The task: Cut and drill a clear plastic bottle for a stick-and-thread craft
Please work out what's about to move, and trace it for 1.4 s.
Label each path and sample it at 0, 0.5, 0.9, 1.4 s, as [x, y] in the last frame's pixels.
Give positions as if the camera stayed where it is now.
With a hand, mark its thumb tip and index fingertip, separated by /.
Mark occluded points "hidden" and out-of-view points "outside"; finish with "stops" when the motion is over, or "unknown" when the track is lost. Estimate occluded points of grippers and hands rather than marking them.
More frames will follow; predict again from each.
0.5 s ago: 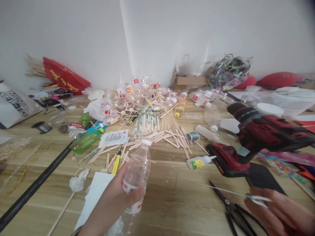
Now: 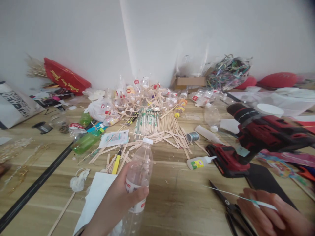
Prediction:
clear plastic bottle with red-and-white label: [136, 190] [143, 191] [147, 192] [141, 189]
white bottle cap: [148, 141] [156, 141] [160, 139] [154, 137]
left hand: [150, 183]/[140, 162] [158, 185]/[149, 163] [161, 182]/[154, 161] [151, 176]/[151, 163]

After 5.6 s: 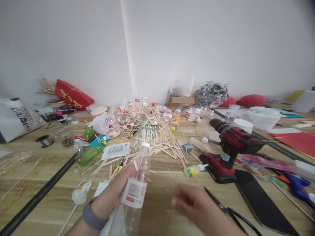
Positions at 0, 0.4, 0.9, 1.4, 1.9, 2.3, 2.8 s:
clear plastic bottle with red-and-white label: [135, 192] [135, 208] [141, 211] [142, 184] [135, 166] [134, 168] [139, 171]
white bottle cap: [145, 145] [154, 156] [164, 169] [164, 168] [166, 163] [163, 163] [167, 167]
white plastic ring with thread: [136, 165] [138, 182] [154, 203] [154, 200] [149, 178] [149, 182] [150, 187]
thin wooden stick: hidden [154, 152] [171, 170] [169, 168] [170, 166] [167, 162] [169, 166]
left hand: [142, 162]/[144, 170] [148, 177]/[153, 185] [158, 202]/[159, 183] [146, 193]/[149, 170] [143, 167]/[150, 154] [143, 173]/[148, 156] [145, 179]/[151, 159]
right hand: [168, 200]/[173, 208] [164, 159]/[154, 153] [159, 160]/[169, 173] [160, 171]/[171, 178] [167, 151]/[165, 178] [173, 170]/[165, 150] [168, 173]/[165, 169]

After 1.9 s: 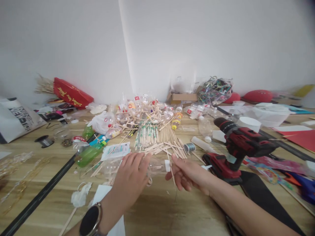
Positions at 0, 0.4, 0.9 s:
clear plastic bottle with red-and-white label: [134, 169] [134, 170] [138, 174]
white plastic ring with thread: [149, 182] [149, 186] [150, 190]
left hand: [143, 170]/[150, 156] [143, 176]/[148, 158] [145, 182]/[151, 161]
right hand: [168, 153]/[166, 182] [174, 173]/[166, 152] [169, 176]/[166, 173]

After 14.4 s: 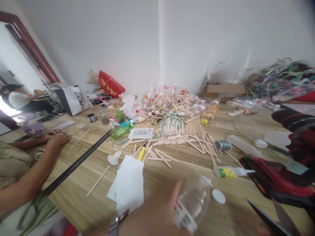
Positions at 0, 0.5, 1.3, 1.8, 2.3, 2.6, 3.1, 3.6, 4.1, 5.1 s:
clear plastic bottle with red-and-white label: [188, 208] [180, 196] [179, 213] [183, 223] [184, 224] [184, 224] [184, 224] [180, 222] [181, 227] [179, 225]
black scissors: hidden [269, 219] outside outside outside outside outside outside outside outside
left hand: outside/[187, 181] [177, 176]/[187, 180] [178, 180]/[193, 196] [189, 197]/[193, 191] [195, 220]/[188, 180] [188, 203]/[190, 181] [180, 181]/[194, 192] [181, 186]/[191, 188] [186, 191]/[193, 194] [181, 187]/[186, 184]

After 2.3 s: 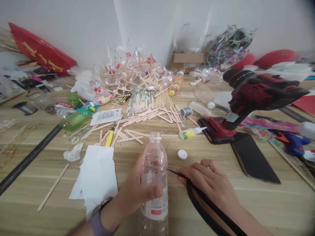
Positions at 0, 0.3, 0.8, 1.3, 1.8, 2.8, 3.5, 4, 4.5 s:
clear plastic bottle with red-and-white label: [155, 190] [155, 190] [155, 190] [151, 191] [152, 194] [150, 194] stops
black scissors: [198, 193] [198, 192] [197, 190] [201, 188] [199, 194] [194, 197] [186, 196] [184, 193] [182, 170]
left hand: [161, 189]/[157, 151] [154, 176]/[158, 152] [147, 157]/[162, 160] [147, 163]/[159, 159] [153, 166]/[161, 162] [148, 162]/[155, 156] [148, 159]/[153, 156] [150, 159]/[149, 152] [151, 158]/[151, 154]
right hand: [184, 174]/[177, 173] [184, 173]/[177, 172] [182, 171]/[176, 170] [182, 174]/[177, 174] [180, 175]/[175, 176] [177, 179]/[173, 179] [180, 175]/[174, 181] [177, 174]/[176, 183] [172, 172]/[176, 188]

